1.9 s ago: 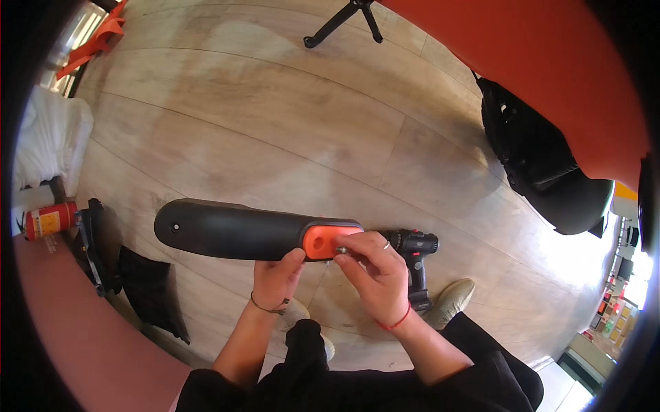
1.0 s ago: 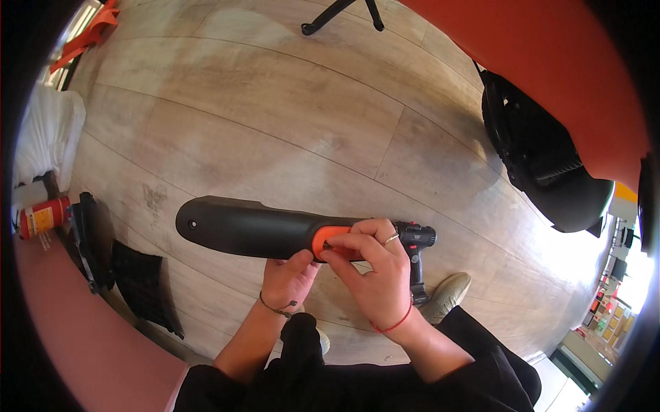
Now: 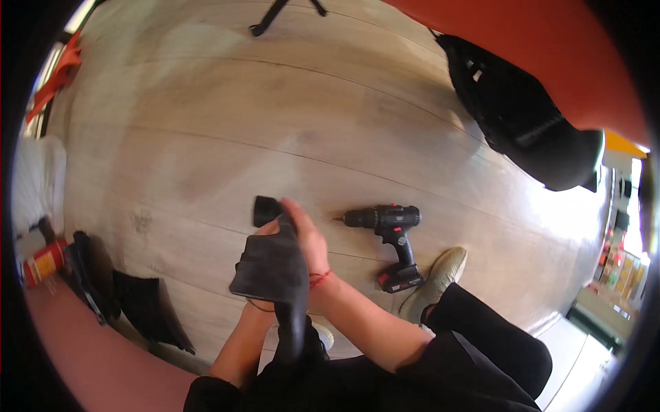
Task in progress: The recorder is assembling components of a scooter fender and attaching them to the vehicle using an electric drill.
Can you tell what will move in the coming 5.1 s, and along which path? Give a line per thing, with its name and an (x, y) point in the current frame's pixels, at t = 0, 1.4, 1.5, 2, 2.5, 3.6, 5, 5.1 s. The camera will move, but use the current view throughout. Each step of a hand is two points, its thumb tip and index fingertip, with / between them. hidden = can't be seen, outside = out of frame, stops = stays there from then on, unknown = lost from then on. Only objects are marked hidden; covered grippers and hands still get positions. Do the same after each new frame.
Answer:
black plastic scooter fender: (280, 270) (214, 233) (217, 233) (219, 229) (217, 229) (264, 231) (254, 230) (247, 229)
orange plastic cover: hidden (282, 239) (285, 247) (280, 249) (277, 248) (324, 258) (311, 255) (306, 253)
small silver screw: hidden hidden hidden hidden (286, 239) (315, 257) (301, 251) hidden
left hand: (292, 241)/(288, 229) (256, 252)/(243, 226) (255, 256)/(244, 229) (255, 256)/(240, 227) (252, 254)/(238, 227) (301, 262)/(296, 234) (282, 258)/(278, 230) (283, 258)/(274, 231)
right hand: (295, 208)/(284, 204) (303, 233)/(298, 222) (299, 236)/(294, 227) (294, 243)/(285, 231) (286, 248)/(286, 232) (322, 264)/(321, 251) (315, 251)/(314, 231) (315, 234)/(316, 216)

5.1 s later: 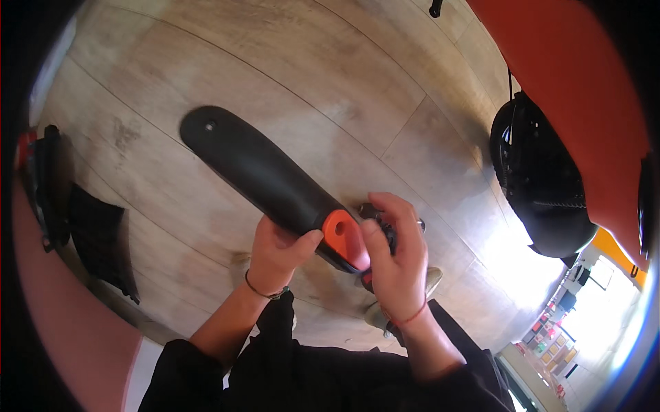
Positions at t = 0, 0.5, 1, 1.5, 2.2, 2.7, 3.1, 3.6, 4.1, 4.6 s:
black plastic scooter fender: (280, 191) (353, 188) (283, 143) (238, 130) (233, 133) (229, 142) stops
orange plastic cover: (346, 239) (320, 235) (300, 232) (333, 229) (314, 231) (292, 231) (311, 232) (312, 223) (313, 215) (315, 208)
black cordless drill: (386, 227) (386, 227) (386, 227) (386, 227) (386, 227) (386, 227) (394, 233) (393, 233) (396, 242) (394, 247)
left hand: (315, 236)/(311, 203) (322, 227)/(325, 213) (289, 191)/(280, 183) (237, 168)/(231, 157) (226, 174)/(211, 154) (292, 232)/(289, 206) (328, 219)/(325, 215) (362, 221)/(364, 200) (369, 232)/(360, 216) (353, 233)/(353, 220)
right hand: (370, 223)/(371, 204) (320, 191)/(303, 186) (317, 197)/(303, 195) (358, 184)/(350, 190) (336, 193)/(326, 184) (338, 202)/(328, 194) (366, 218)/(374, 197) (380, 229)/(385, 209) (384, 235)/(388, 220) (374, 241)/(380, 223)

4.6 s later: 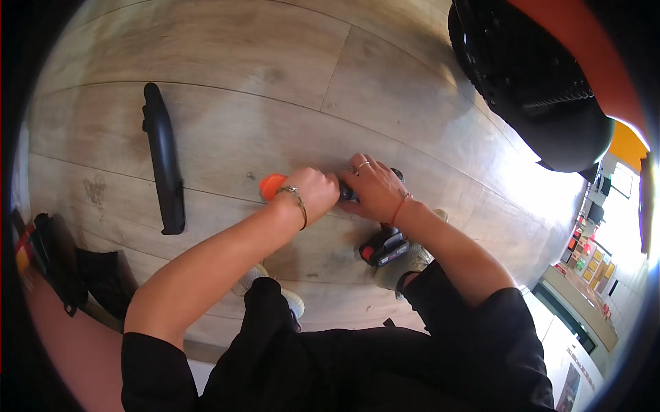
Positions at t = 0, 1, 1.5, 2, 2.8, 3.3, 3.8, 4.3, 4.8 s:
orange plastic cover: (274, 186) (286, 226) (291, 230) (284, 236) (261, 239) (277, 243) (258, 245) (265, 246) (267, 246)
metal screwdriver bit: hidden (313, 199) (320, 199) (320, 198) (262, 173) (278, 179) (285, 199) (272, 202) (267, 197)
left hand: (324, 200)/(319, 186) (322, 190)/(314, 199) (327, 191)/(322, 204) (325, 194)/(319, 201) (256, 181)/(268, 190) (272, 182)/(289, 197) (261, 196)/(275, 184) (259, 189)/(271, 173) (261, 188)/(275, 172)
right hand: (348, 201)/(349, 180) (343, 205)/(339, 185) (347, 207)/(344, 185) (349, 206)/(346, 186) (303, 183)/(300, 174) (287, 194)/(294, 178) (302, 207)/(295, 194) (284, 208)/(282, 198) (282, 202)/(283, 194)

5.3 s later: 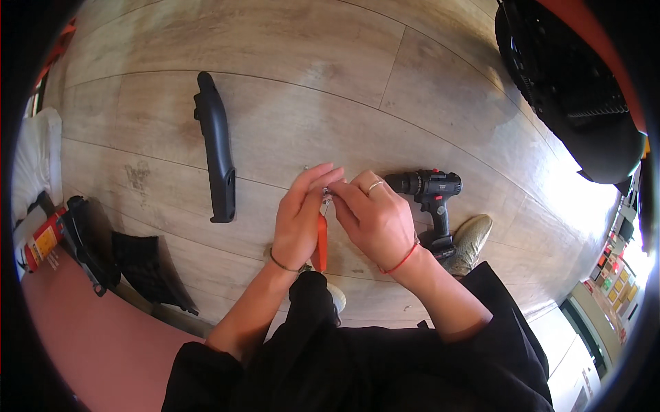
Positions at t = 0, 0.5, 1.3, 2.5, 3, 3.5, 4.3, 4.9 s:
orange plastic cover: (321, 243) (323, 243) (317, 244) (319, 207) (318, 199) (293, 204) (283, 208) (278, 213)
small silver screw: (326, 192) (326, 190) (328, 191) (326, 208) (311, 206) (284, 215) (274, 225) hidden
metal screwdriver bit: hidden hidden (347, 190) (337, 213) (319, 212) (305, 219) (285, 228) (299, 241)
left hand: (316, 188)/(331, 167) (314, 188)/(329, 163) (314, 182)/(333, 166) (318, 222)/(325, 178) (304, 219)/(305, 174) (279, 229)/(267, 175) (269, 235)/(239, 173) (268, 247)/(237, 193)
right hand: (345, 199)/(340, 190) (337, 200)/(338, 189) (339, 199)/(341, 186) (339, 215)/(339, 206) (321, 216)/(324, 204) (303, 225)/(311, 215) (297, 243)/(306, 232) (306, 255)/(312, 246)

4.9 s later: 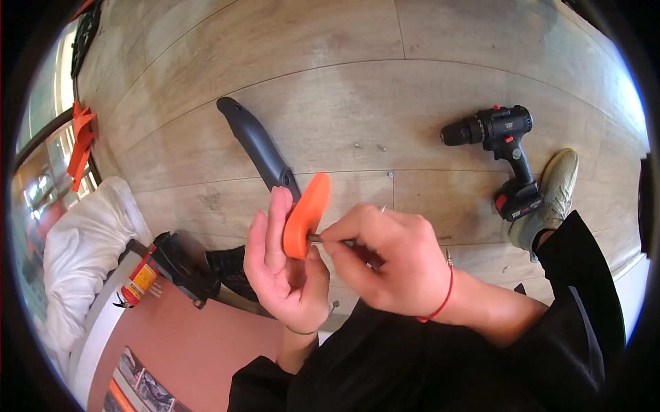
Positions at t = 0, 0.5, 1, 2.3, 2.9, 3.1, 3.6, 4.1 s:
orange plastic cover: (306, 214) (318, 233) (317, 236) (318, 271) (326, 261) (322, 253) (321, 261) (315, 266)
small silver screw: hidden hidden (336, 261) (358, 290) (354, 270) (344, 253) (353, 269) (339, 267)
metal screwdriver bit: (328, 240) (349, 244) hidden hidden hidden hidden hidden hidden
left hand: (309, 247)/(254, 210) (334, 261)/(292, 243) (336, 277)/(333, 278) (355, 316)/(329, 329) (356, 302)/(324, 300) (352, 283)/(310, 283) (351, 298)/(323, 298) (338, 292)/(308, 294)
right hand: (340, 251)/(341, 242) (355, 251)/(348, 240) (375, 258)/(364, 249) (394, 289)/(396, 263) (389, 283)/(388, 267) (390, 261)/(383, 241) (391, 258)/(384, 278) (376, 276)/(376, 265)

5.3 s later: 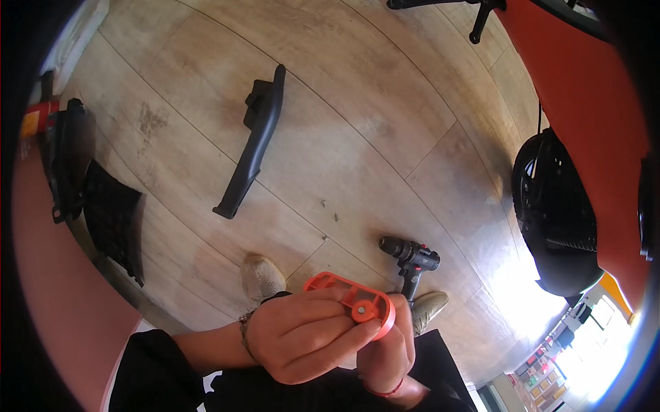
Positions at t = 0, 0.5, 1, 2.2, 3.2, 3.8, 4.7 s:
orange plastic cover: (351, 299) (354, 303) (353, 320) (353, 305) (341, 291) (345, 288) (332, 276)
small silver screw: (361, 310) (371, 325) (369, 343) (334, 301) hidden hidden (326, 262)
left hand: (360, 337)/(371, 323) (359, 344)/(376, 342) (359, 359)/(378, 362) (332, 319)/(362, 305) (327, 309)/(348, 294) (329, 304)/(346, 291) (318, 296)/(322, 279)
right hand: (383, 321)/(361, 314) (384, 311)/(354, 309) (367, 338)/(357, 324) (364, 315)/(341, 322) (362, 287)/(343, 323) (367, 296)/(347, 303) (347, 303)/(349, 292)

